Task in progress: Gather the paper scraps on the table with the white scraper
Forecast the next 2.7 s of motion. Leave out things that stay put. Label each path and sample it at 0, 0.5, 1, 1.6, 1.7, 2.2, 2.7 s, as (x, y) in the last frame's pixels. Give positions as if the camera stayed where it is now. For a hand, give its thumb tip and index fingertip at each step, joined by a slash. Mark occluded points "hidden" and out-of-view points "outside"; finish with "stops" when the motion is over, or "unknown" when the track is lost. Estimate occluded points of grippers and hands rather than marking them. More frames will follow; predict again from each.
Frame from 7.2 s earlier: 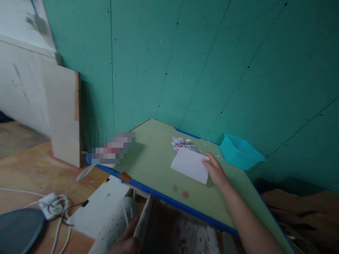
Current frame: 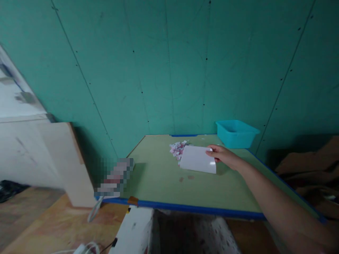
white scraper: (198, 159) (193, 163) (190, 171) (188, 173) (188, 176) (185, 179) (187, 184)
right hand: (205, 152)/(206, 154) (201, 156)/(201, 157) (197, 165)/(198, 165) (195, 167)/(196, 167) (195, 168)/(196, 169) (193, 172)/(195, 173) (194, 176)/(196, 176)

